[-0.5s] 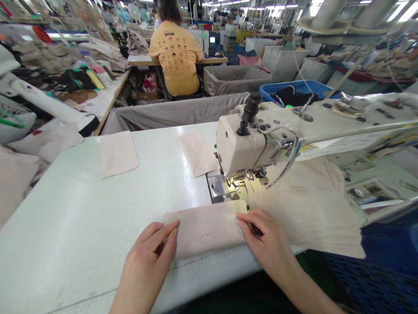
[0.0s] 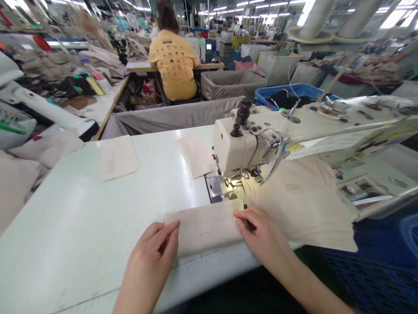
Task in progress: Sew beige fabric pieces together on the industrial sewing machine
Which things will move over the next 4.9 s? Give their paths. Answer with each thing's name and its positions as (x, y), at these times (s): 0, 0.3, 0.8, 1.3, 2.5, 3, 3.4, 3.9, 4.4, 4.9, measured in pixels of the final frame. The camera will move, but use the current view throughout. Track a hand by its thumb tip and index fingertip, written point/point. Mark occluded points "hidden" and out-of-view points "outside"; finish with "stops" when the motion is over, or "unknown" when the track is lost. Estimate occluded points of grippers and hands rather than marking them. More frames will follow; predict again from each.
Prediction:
folded beige fabric piece: (204, 227) (207, 227) (215, 195) (220, 189) (212, 171) (208, 161) (208, 158) (204, 157) (195, 215) (194, 214)
small dark thread snips: (249, 225) (243, 227) (240, 226) (237, 223) (231, 209) (233, 212) (231, 214) (230, 214) (238, 220) (237, 216)
left hand: (176, 230)/(180, 225) (175, 228)/(180, 224) (215, 182)/(212, 173) (219, 177)/(221, 169) (226, 204)/(228, 204) (221, 195)/(230, 187) (220, 194)/(228, 186) (220, 192)/(224, 181) (223, 209)/(229, 200) (225, 206)/(229, 195)
right hand: (240, 220)/(233, 219) (241, 223)/(238, 219) (235, 222)/(233, 215) (232, 220)/(231, 214) (230, 207)/(225, 198) (232, 210)/(227, 200) (231, 212)/(227, 202) (231, 211)/(227, 203) (235, 218)/(230, 210) (237, 214)/(230, 208)

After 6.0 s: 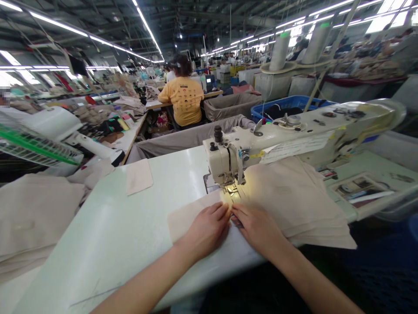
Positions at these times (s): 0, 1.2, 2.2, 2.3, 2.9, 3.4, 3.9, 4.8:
folded beige fabric piece: (198, 215) (193, 193) (199, 228) (205, 229) (207, 226) (208, 224) (208, 224) (198, 214)
small dark thread snips: (236, 221) (230, 225) (244, 225) (244, 230) (242, 244) (243, 224) (242, 226) (238, 226)
left hand: (229, 223)/(234, 216) (221, 198)/(227, 194) (190, 204)/(190, 202) (187, 207)/(186, 205) (187, 211)/(184, 210) (186, 214)/(183, 213) (186, 214)/(182, 213) (226, 212)/(229, 200)
right hand: (239, 220)/(231, 213) (232, 222)/(224, 212) (248, 224)/(234, 212) (249, 230)/(233, 216) (245, 243)/(229, 232) (233, 224)/(231, 207) (234, 230)/(230, 206) (241, 224)/(229, 218)

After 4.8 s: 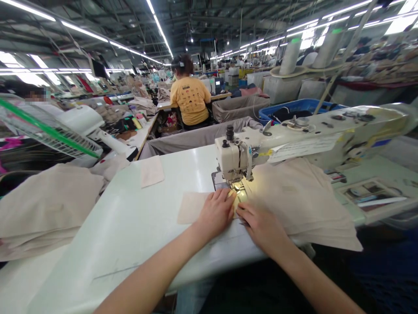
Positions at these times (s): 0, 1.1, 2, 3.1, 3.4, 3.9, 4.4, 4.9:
folded beige fabric piece: (206, 208) (207, 205) (205, 185) (204, 183) (200, 191) (236, 237) (239, 234) (238, 232)
small dark thread snips: (244, 221) (243, 216) (237, 205) (237, 217) (237, 216) (243, 222) stops
left hand: (233, 207)/(236, 196) (233, 208)/(236, 197) (230, 196)/(232, 196) (225, 196)/(230, 187) (225, 194)/(229, 186) (231, 202)/(235, 199) (232, 201)/(234, 201) (231, 204)/(233, 203)
right hand: (247, 219)/(236, 213) (246, 215)/(236, 209) (240, 202)/(232, 197) (243, 217)/(232, 205) (242, 216)/(232, 206) (242, 222)/(236, 214) (247, 219)/(237, 211) (246, 217)/(238, 212)

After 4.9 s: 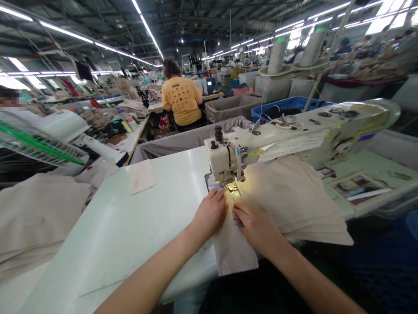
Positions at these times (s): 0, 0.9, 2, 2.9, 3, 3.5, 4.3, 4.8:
folded beige fabric piece: (233, 235) (224, 204) (220, 201) (210, 152) stops
folded beige fabric piece: hidden hidden (283, 198) (283, 198) (283, 198) (281, 198) (217, 221) (214, 224)
small dark thread snips: (238, 222) (244, 211) (247, 232) (248, 233) (249, 233) (276, 211) (257, 219) (251, 227)
left hand: (225, 206)/(227, 205) (224, 209)/(226, 205) (228, 220)/(232, 208) (211, 204)/(210, 192) (210, 202)/(209, 190) (217, 211)/(224, 199) (190, 229)/(189, 239) (190, 225)/(189, 239)
right hand: (241, 219)/(232, 214) (245, 210)/(238, 204) (243, 224)/(241, 224) (245, 227)/(240, 227) (252, 229)/(242, 228) (270, 213)/(264, 214) (241, 219)/(245, 206) (237, 222)/(234, 221)

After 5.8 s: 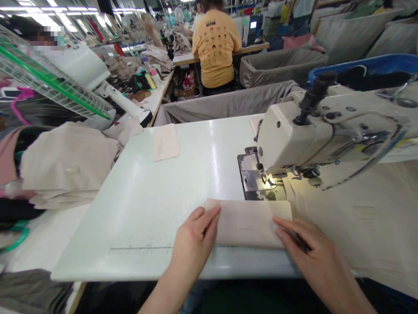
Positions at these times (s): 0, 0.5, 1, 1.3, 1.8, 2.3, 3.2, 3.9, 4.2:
folded beige fabric piece: (248, 223) (247, 223) (246, 220) (245, 221) (244, 221) (245, 202) (254, 183) (255, 177) (251, 170)
small dark thread snips: (298, 241) (297, 240) (301, 237) (300, 236) (297, 234) (281, 225) (271, 220) (269, 215) (268, 215)
left hand: (214, 217)/(221, 209) (214, 216)/(221, 210) (218, 216)/(220, 210) (219, 215)/(220, 209) (218, 215)/(219, 208) (227, 190)/(224, 187) (255, 172)/(260, 162) (256, 183)/(257, 182) (263, 212)/(271, 209)
right hand: (279, 229)/(273, 223) (280, 230)/(272, 224) (284, 226)/(276, 222) (283, 224)/(277, 224) (285, 226)/(278, 225) (278, 221)/(276, 217) (269, 215)/(267, 208) (269, 211)/(266, 209) (272, 214)/(264, 203)

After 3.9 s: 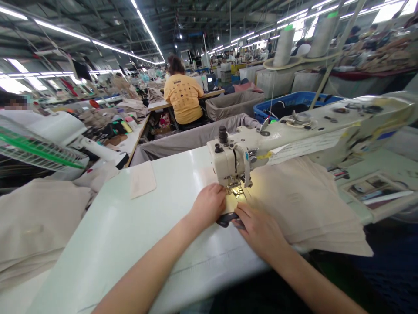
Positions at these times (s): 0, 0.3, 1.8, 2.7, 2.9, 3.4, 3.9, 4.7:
folded beige fabric piece: (223, 194) (219, 188) (204, 221) (199, 196) (198, 194) (198, 195) (197, 216) (214, 218)
small dark thread snips: (238, 223) (239, 223) (245, 230) (235, 208) (238, 212) (239, 223) (243, 225) (258, 237)
left hand: (224, 198)/(226, 197) (231, 221)/(238, 217) (236, 234)/(241, 221) (228, 204)/(231, 202) (227, 202)/(230, 197) (226, 203)/(231, 195) (227, 228)/(232, 212) (193, 215)/(189, 215)
right hand: (238, 220)/(236, 218) (240, 221)/(234, 214) (247, 228)/(237, 219) (237, 204)/(232, 202) (239, 212)/(235, 212) (240, 222)/(233, 214) (243, 220)/(239, 216) (264, 237)/(243, 221)

